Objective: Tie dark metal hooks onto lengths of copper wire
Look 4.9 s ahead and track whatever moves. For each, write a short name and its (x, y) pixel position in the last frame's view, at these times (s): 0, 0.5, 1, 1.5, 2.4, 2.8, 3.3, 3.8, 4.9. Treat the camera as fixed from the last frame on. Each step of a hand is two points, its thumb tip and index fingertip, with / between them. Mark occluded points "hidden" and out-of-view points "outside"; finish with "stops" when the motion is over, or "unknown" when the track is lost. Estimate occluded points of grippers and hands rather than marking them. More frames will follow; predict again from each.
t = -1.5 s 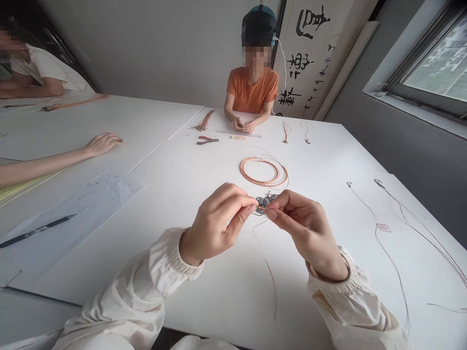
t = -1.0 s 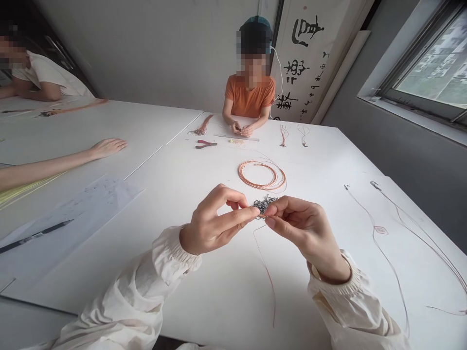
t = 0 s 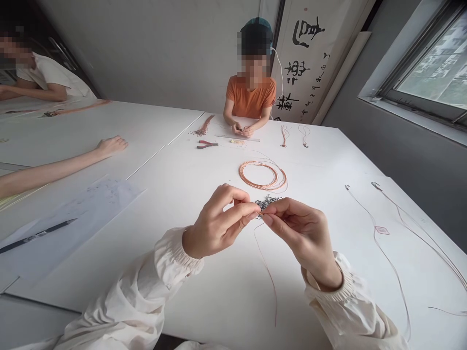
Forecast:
copper wire with tied hook: (260, 249) (263, 247) (263, 250) (268, 254) outside (373, 256) (356, 189) (348, 185) (376, 227)
left hand: (251, 214)/(261, 212) (253, 211)/(260, 211) (249, 214)/(260, 215) (250, 217)/(260, 219) outside outside (304, 316)/(311, 325) (297, 310)/(304, 319) (283, 246)/(288, 246)

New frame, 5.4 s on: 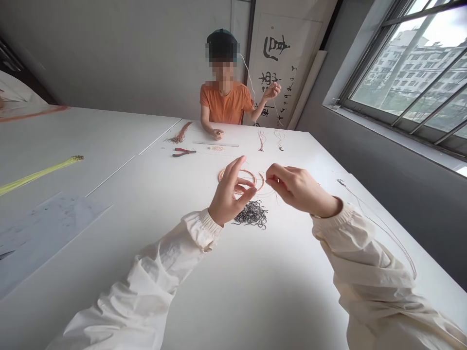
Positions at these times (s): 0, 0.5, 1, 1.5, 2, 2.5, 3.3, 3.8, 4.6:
length of copper wire: (267, 183) (221, 185) (202, 231) (176, 194) (177, 196) (182, 198) (195, 189) (201, 192) (190, 204)
dark metal hook: hidden hidden hidden hidden (230, 218) (233, 210) (233, 224) (239, 225) (229, 230)
dark metal hook: hidden hidden hidden hidden (229, 228) (233, 272) stops
left hand: (258, 191)/(250, 161) (186, 177)/(187, 180) (206, 207)/(208, 206) (227, 212)/(226, 219) (227, 203)/(226, 211) (231, 207)/(232, 211) (235, 213)/(235, 220) (241, 216)/(238, 222) (238, 219)/(236, 231)
right hand: (272, 179)/(272, 183) (279, 204)/(278, 204) (247, 233)/(247, 239) (241, 222)/(239, 225) (234, 211)/(236, 217) (239, 205)/(243, 213) (258, 227)/(257, 228) unknown

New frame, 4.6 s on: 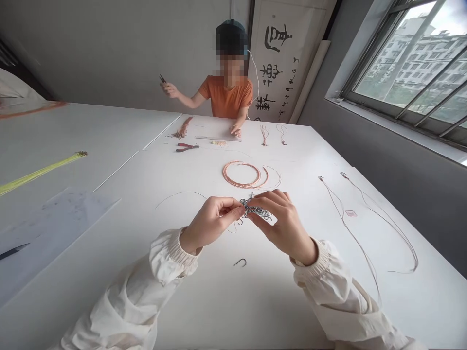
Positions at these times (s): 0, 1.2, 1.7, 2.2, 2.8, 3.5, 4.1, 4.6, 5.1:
length of copper wire: (201, 195) (200, 195) (199, 195) (199, 194) (200, 196) (199, 194) (229, 203) (217, 218) (217, 232)
dark metal hook: (239, 220) (241, 215) (241, 215) (242, 215) (244, 221) (237, 207) (226, 200) (213, 192) (221, 192)
left hand: (248, 209)/(245, 221) (245, 211)/(247, 217) (245, 214)/(241, 228) (246, 214)/(248, 224) (246, 222)/(245, 230) (240, 210)/(241, 218) unknown
right hand: (251, 213)/(248, 208) (252, 211)/(250, 217) (250, 219)/(246, 212) (251, 217)/(249, 214) (252, 224)/(249, 224) (257, 217)/(253, 203) (248, 183)/(245, 184) (243, 189)/(251, 155) (241, 227)/(229, 195)

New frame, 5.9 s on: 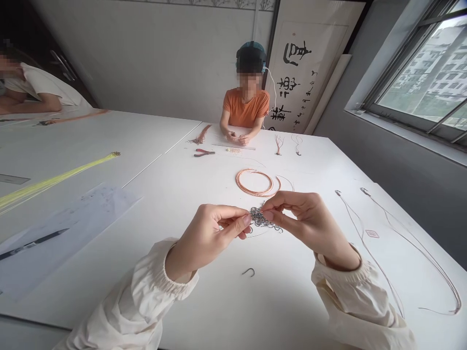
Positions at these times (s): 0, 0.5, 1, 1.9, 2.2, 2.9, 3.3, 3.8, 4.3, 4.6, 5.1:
length of copper wire: (259, 233) (262, 239) (253, 248) (259, 247) (259, 258) (261, 259) (262, 259) (260, 254) (266, 257) (256, 222) (255, 246)
dark metal hook: (250, 216) (252, 222) (253, 228) (253, 237) (258, 239) (257, 236) (259, 240) (255, 232) (245, 214) (249, 219) (252, 222)
left hand: (252, 220)/(255, 230) (252, 225)/(252, 239) (248, 227)/(249, 245) (254, 245)/(260, 237) (255, 246)/(261, 250) (255, 237)/(256, 251) (253, 244)/(264, 255) (252, 235)/(252, 251) (245, 217)/(247, 230) (250, 222)/(249, 237) (251, 226)/(251, 240)
right hand: (268, 214)/(264, 215) (266, 222)/(262, 225) (264, 237)/(260, 230) (273, 236)/(265, 239) (269, 240)/(259, 243) (267, 238)/(260, 240) (272, 240)/(261, 244) (266, 238)/(259, 235) (257, 230)/(256, 232) (263, 227)/(259, 231) (255, 218)/(256, 219)

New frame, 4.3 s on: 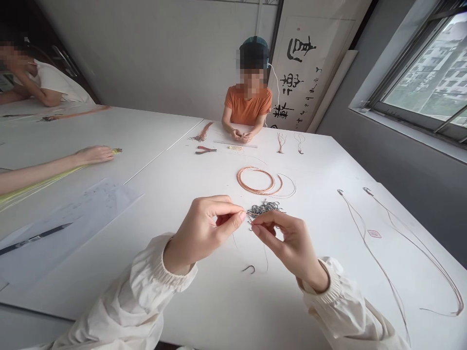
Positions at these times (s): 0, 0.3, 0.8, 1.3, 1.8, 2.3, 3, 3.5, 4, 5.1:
length of copper wire: (265, 255) (255, 219) (255, 244) (250, 217) (245, 251) (244, 223) (247, 237) (246, 216) (259, 252) (238, 247)
dark metal hook: (245, 212) (249, 216) (252, 220) (248, 212) (249, 216) (245, 208) (248, 213) (245, 206) (251, 218) (245, 208)
left hand: (245, 215)/(247, 228) (249, 220)/(249, 234) (250, 223)/(250, 238) (245, 217)/(249, 226) (246, 221)/(248, 233) (243, 214)/(247, 223) (249, 220)/(253, 229) (242, 212)/(246, 222) (250, 223)/(254, 233) (242, 213)/(247, 220)
right hand: (256, 228)/(255, 229) (263, 225)/(258, 229) (255, 216)/(256, 217) (259, 224)/(251, 226) (252, 213)/(254, 214) (253, 212)/(250, 211) (256, 217)/(254, 219) (253, 221)/(249, 223) (253, 213)/(255, 216) (251, 211)/(253, 214)

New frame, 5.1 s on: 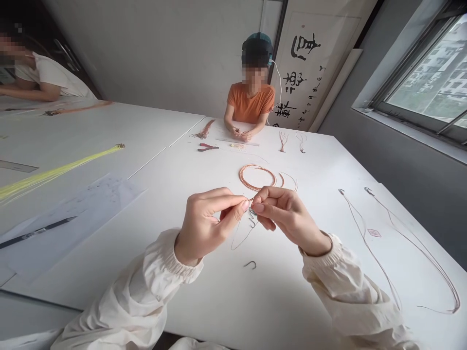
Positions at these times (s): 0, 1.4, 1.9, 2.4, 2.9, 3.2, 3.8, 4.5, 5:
length of copper wire: (242, 240) (260, 235) (271, 245) (254, 248) (265, 241) (243, 241) (266, 236) (250, 216) (248, 228)
dark metal hook: (250, 202) (251, 201) (254, 213) (250, 206) (255, 214) (250, 207) (255, 211) (249, 202) (254, 207)
left hand: (246, 207)/(251, 214) (247, 207)/(248, 219) (254, 218)/(248, 235) (248, 210)/(251, 221) (254, 218)/(253, 231) (249, 213)/(251, 223) (254, 216)/(256, 225) (247, 207)/(250, 216) (252, 211)/(256, 220)
right hand: (255, 205)/(257, 208) (259, 213)/(257, 215) (260, 210)/(261, 215) (259, 215)/(261, 220) (259, 209)/(259, 214) (256, 210)/(258, 213) (256, 207)/(258, 210) (255, 206)/(256, 204) (259, 203)/(260, 208)

